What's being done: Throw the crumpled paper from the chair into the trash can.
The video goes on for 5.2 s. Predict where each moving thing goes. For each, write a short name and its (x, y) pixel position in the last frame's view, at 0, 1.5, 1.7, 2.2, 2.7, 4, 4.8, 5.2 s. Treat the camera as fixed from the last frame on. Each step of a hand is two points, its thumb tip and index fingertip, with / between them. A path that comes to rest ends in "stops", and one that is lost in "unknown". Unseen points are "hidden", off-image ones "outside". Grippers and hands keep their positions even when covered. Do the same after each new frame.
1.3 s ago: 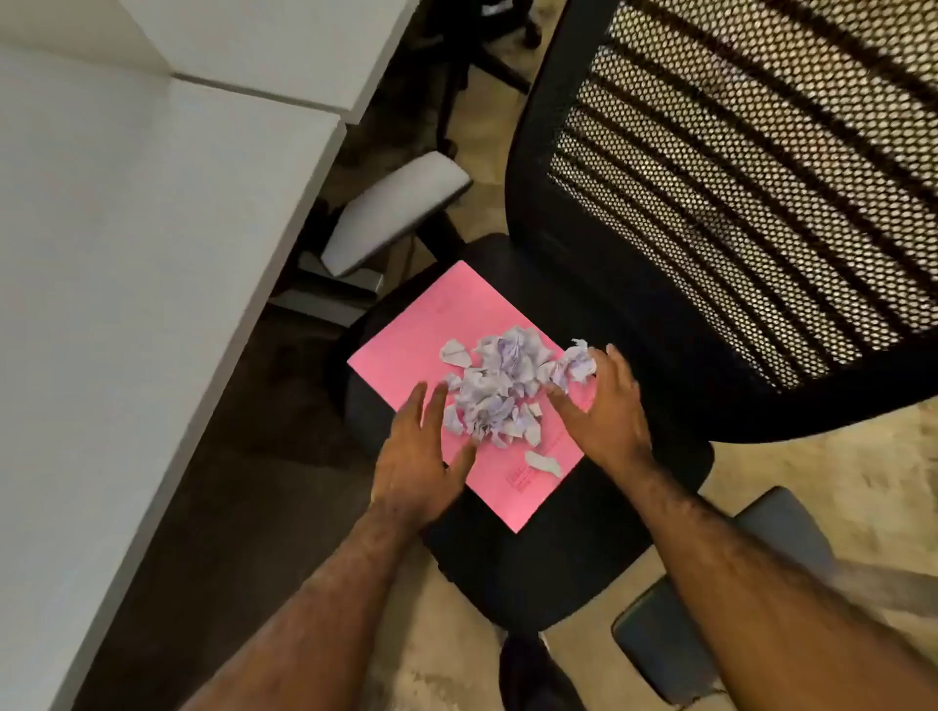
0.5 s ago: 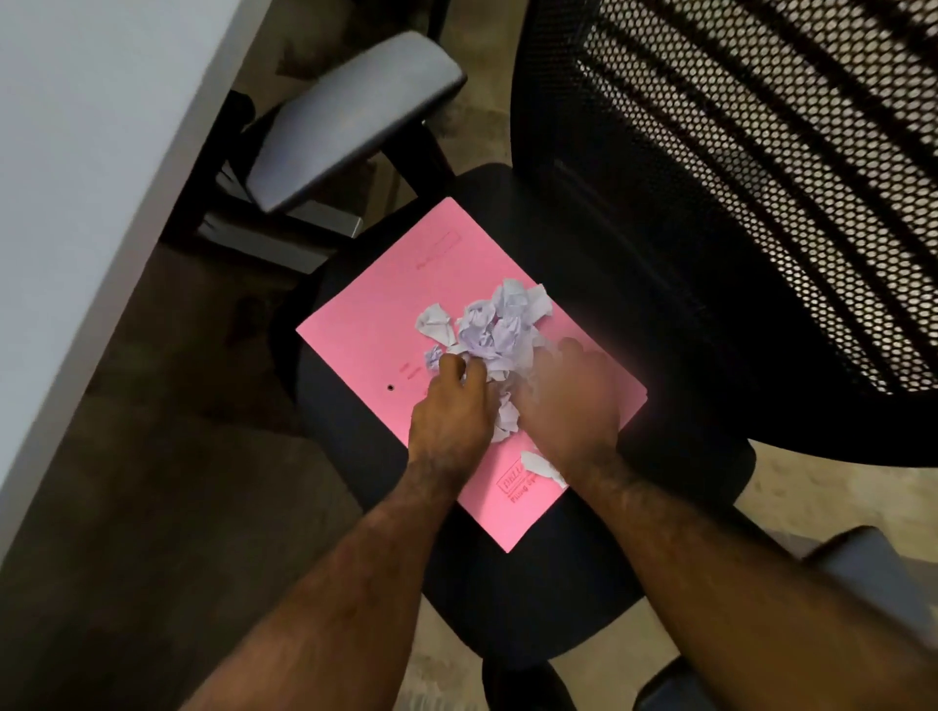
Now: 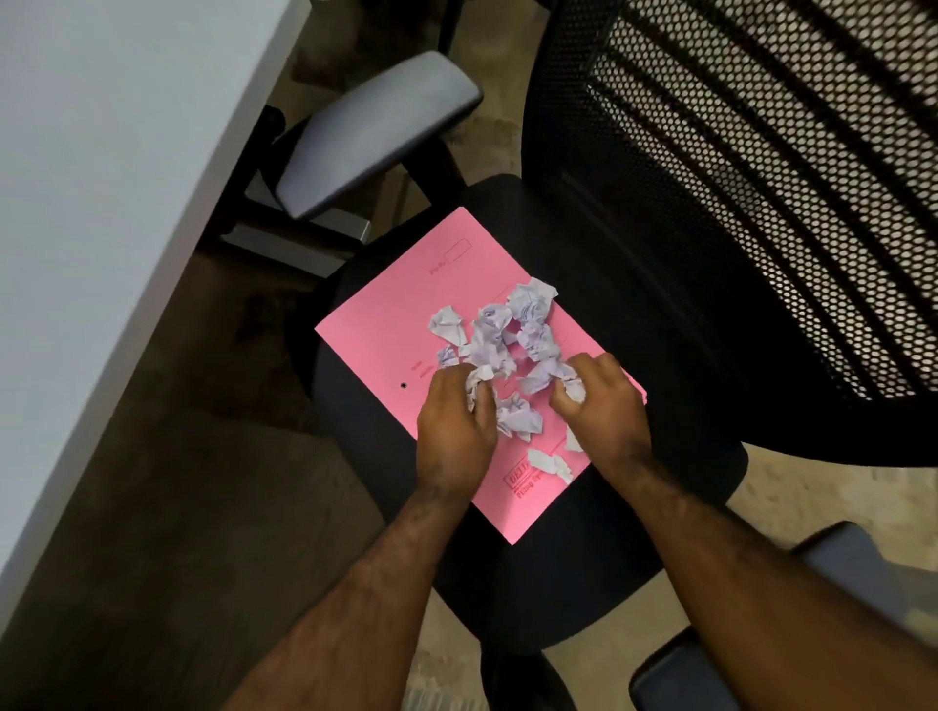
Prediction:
handful of crumpled white paper: (476, 384) outside outside outside hidden hidden hidden hidden
handful of crumpled white paper: (570, 387) outside outside outside hidden hidden hidden hidden
handful of crumpled white paper: (522, 419) (522, 419) (522, 419) (522, 419) (522, 419) (522, 419) (522, 419) (522, 376)
left hand: (485, 380)/(477, 368) outside outside outside outside outside (508, 398)/(490, 319) (498, 375)/(477, 353)
right hand: (557, 386)/(566, 369) outside outside outside outside outside/(195, 705) (503, 441)/(548, 354) (500, 393)/(522, 341)

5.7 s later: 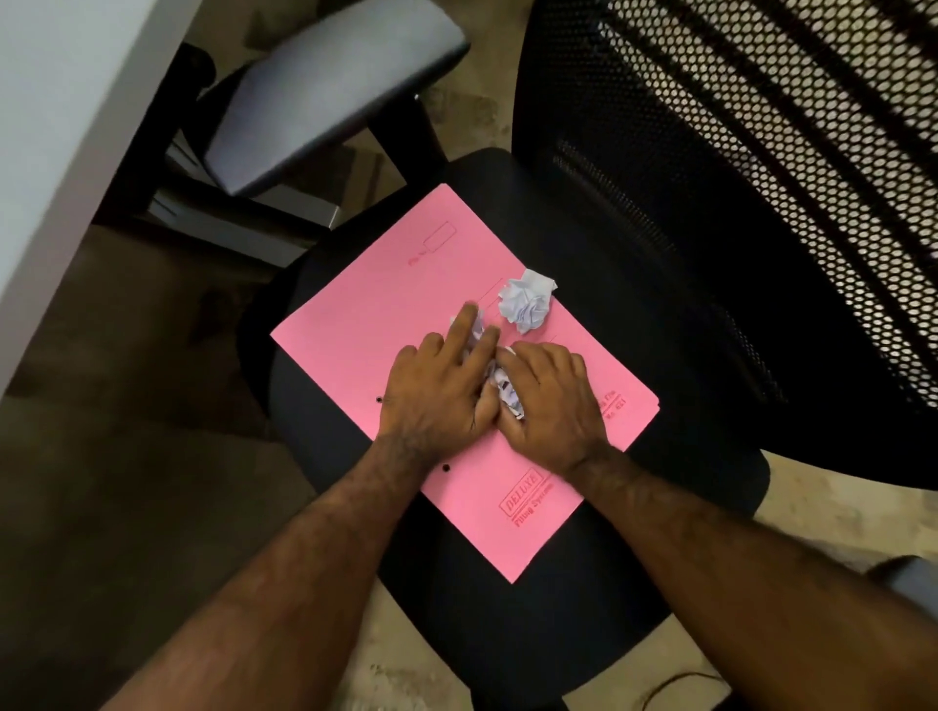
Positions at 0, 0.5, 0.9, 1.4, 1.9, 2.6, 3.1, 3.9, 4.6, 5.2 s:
handful of crumpled white paper: (475, 334) (472, 394) (410, 425) outside outside hidden hidden hidden hidden hidden
handful of crumpled white paper: (509, 393) (490, 413) (472, 432) outside outside hidden hidden hidden hidden hidden
crumpled white paper ball: (526, 301) (526, 301) (526, 301) (526, 301) (526, 301) (526, 301) (526, 301) (526, 301) (527, 300) (455, 368)
left hand: (502, 375)/(489, 322) (466, 360)/(442, 377) (346, 411)/(371, 455) outside outside outside outside outside (512, 343)/(505, 282) (457, 390)/(453, 376)
right hand: (495, 392)/(502, 350) (494, 393)/(513, 397) (461, 418)/(468, 436) outside outside outside outside outside/(239, 659) (519, 330)/(552, 256) (467, 365)/(466, 364)

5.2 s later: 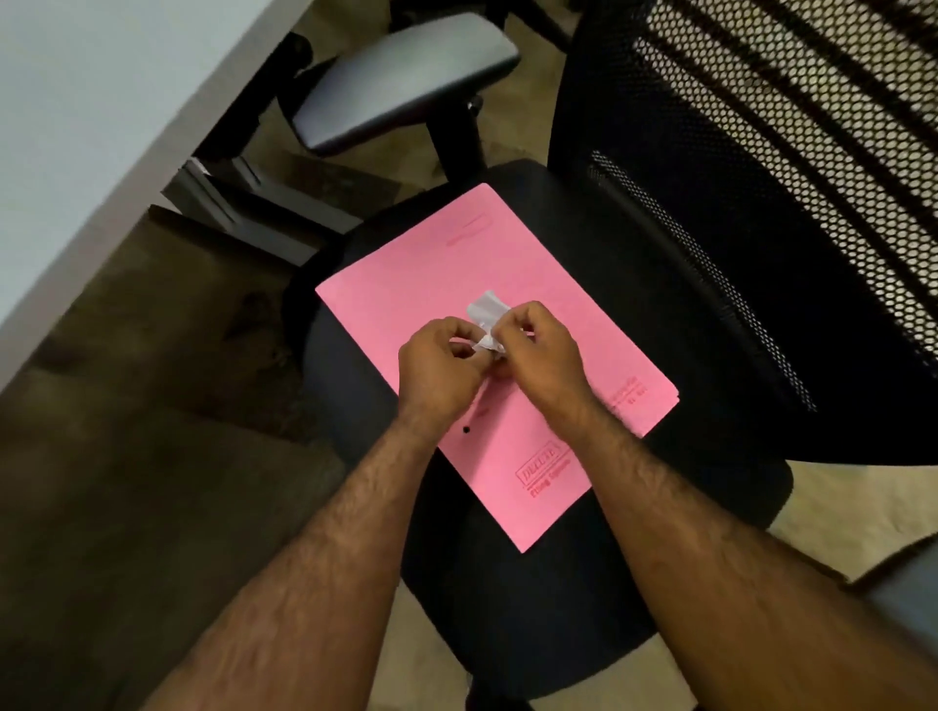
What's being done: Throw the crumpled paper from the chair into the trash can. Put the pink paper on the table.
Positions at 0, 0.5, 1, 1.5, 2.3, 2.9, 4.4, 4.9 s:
crumpled white paper ball: (484, 337) (278, 460) outside outside hidden hidden hidden hidden
small white paper scrap: (488, 309) (402, 376) outside outside hidden hidden hidden hidden
pink paper folder: (498, 359) (498, 359) (498, 359) (498, 359) (498, 359) (498, 359) (496, 410) hidden
left hand: (485, 353)/(483, 339) (323, 441)/(308, 445) outside outside outside outside (404, 494)/(394, 434) unknown
right hand: (497, 326)/(496, 328) (411, 384)/(393, 355) outside outside outside outside (665, 445)/(681, 421) unknown

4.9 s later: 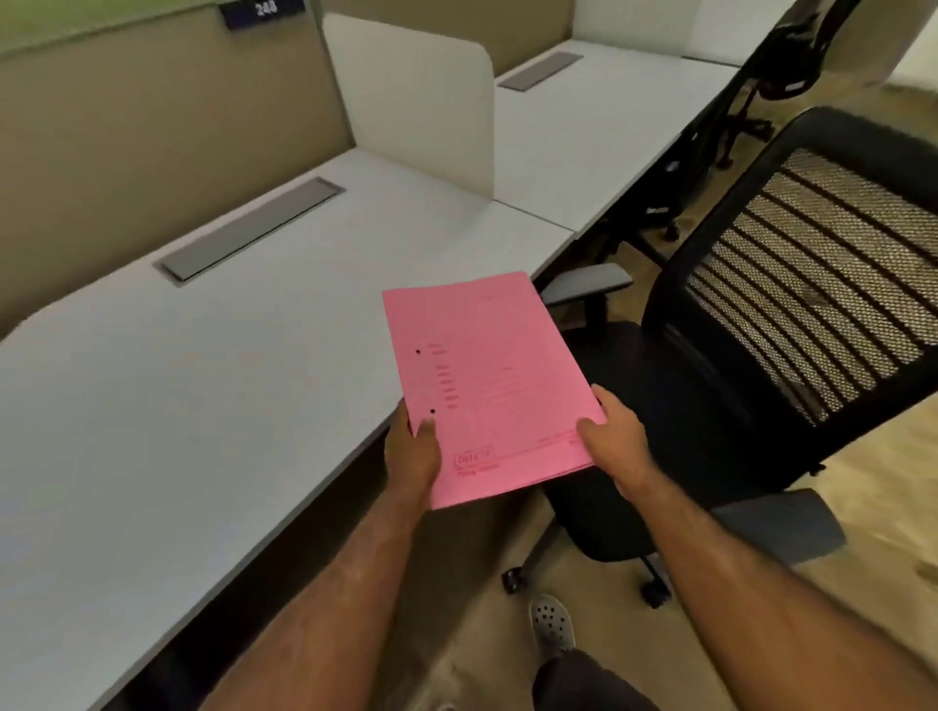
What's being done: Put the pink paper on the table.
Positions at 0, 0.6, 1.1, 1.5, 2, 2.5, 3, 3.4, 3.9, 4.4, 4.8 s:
pink paper folder: (488, 386) (170, 410) (104, 340) (97, 309) (118, 318) (127, 320) stops
left hand: (432, 414)/(428, 395) (116, 477)/(109, 453) (59, 407)/(38, 388) (58, 363)/(35, 354) (79, 361)/(65, 362) (77, 361)/(45, 368) (46, 380)/(21, 380) (38, 454)/(12, 462) (149, 520)/(116, 510) (344, 562)/(285, 555) (494, 596)/(429, 582)
right hand: (583, 422)/(571, 397) (300, 400)/(313, 356) (202, 331)/(219, 301) (176, 303)/(186, 281) (172, 313)/(190, 298) (163, 319)/(184, 296) (139, 338)/(164, 303) (148, 410)/(176, 355) (226, 487)/(252, 409) (423, 533)/(412, 442) (570, 558)/(545, 465)

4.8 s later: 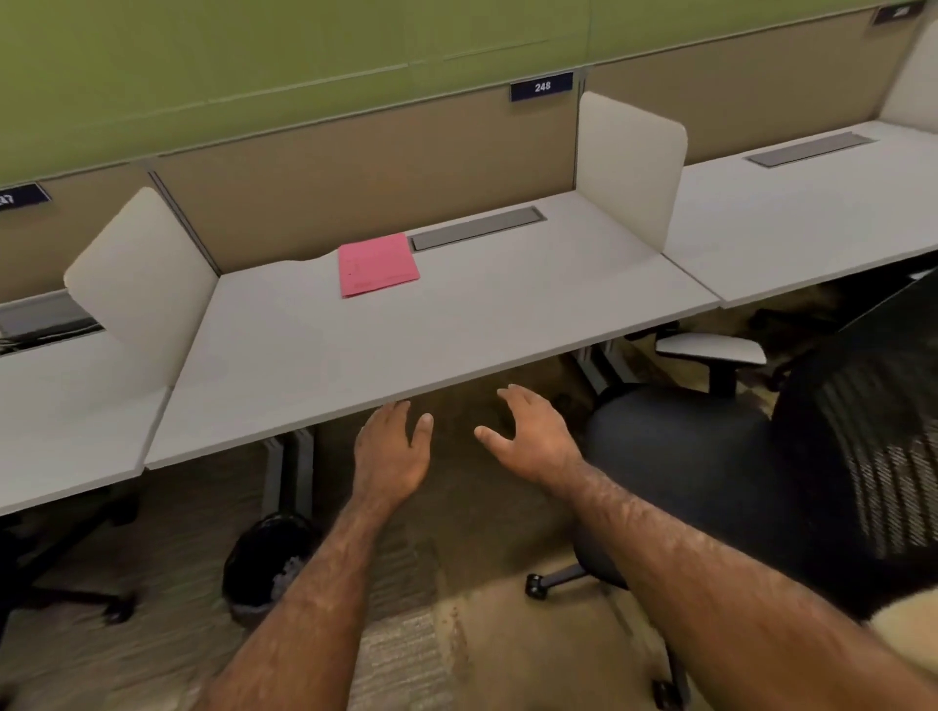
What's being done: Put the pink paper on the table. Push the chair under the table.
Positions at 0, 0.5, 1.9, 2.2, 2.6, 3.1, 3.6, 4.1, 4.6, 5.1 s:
black mesh-back office chair: (769, 476) (769, 476) (769, 476) outside outside outside outside outside (919, 692) (872, 686)
left hand: (426, 415)/(408, 404) (480, 532)/(459, 499) outside outside outside outside outside outside (925, 645)/(725, 527) (826, 622)/(671, 509)
right hand: (477, 426)/(501, 385) (549, 555)/(585, 501) outside outside outside outside outside outside outside outside

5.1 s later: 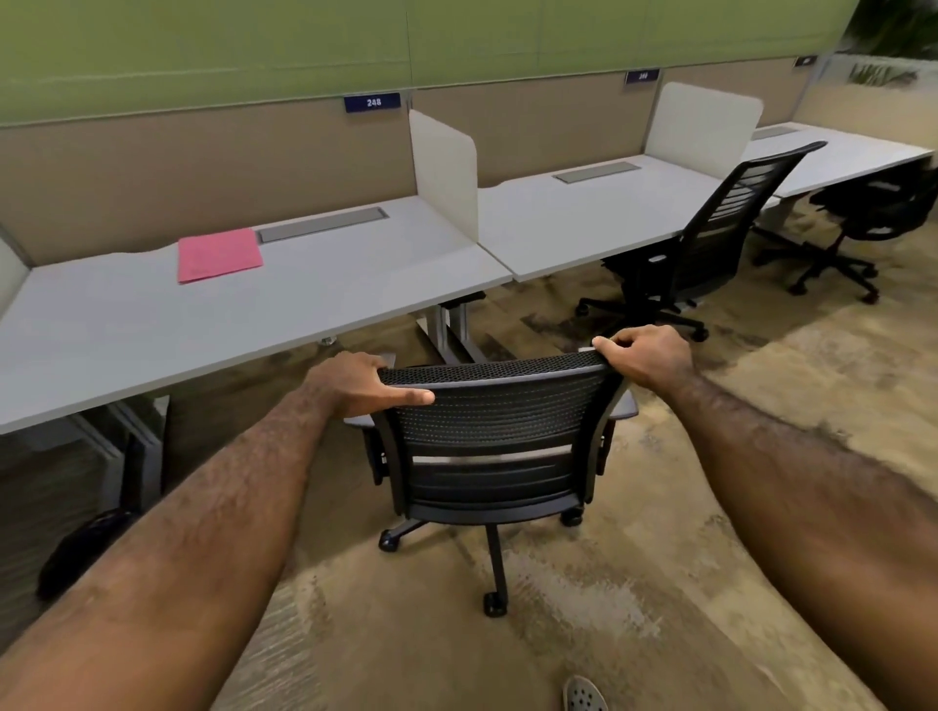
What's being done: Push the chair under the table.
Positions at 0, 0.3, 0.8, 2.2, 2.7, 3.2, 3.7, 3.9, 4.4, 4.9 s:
black mesh-back office chair: (491, 452) (458, 463) (385, 504) (269, 487) (254, 424) (247, 368) (243, 338) stops
left hand: (433, 395)/(388, 372) (388, 406)/(351, 376) (269, 412)/(267, 438) (68, 397)/(63, 371) (76, 344)/(61, 328) (101, 300)/(65, 279) (109, 280)/(67, 264) (111, 270)/(71, 257) (98, 270)/(64, 256) (83, 276)/(88, 305)
right hand: (597, 335)/(609, 345) (557, 343)/(571, 348) (475, 362)/(499, 376) (366, 305)/(392, 292) (331, 270)/(354, 253) (305, 249)/(326, 229) (287, 230)/(309, 209) (282, 224)/(304, 203) (272, 219)/(294, 200) (280, 232)/(307, 250)

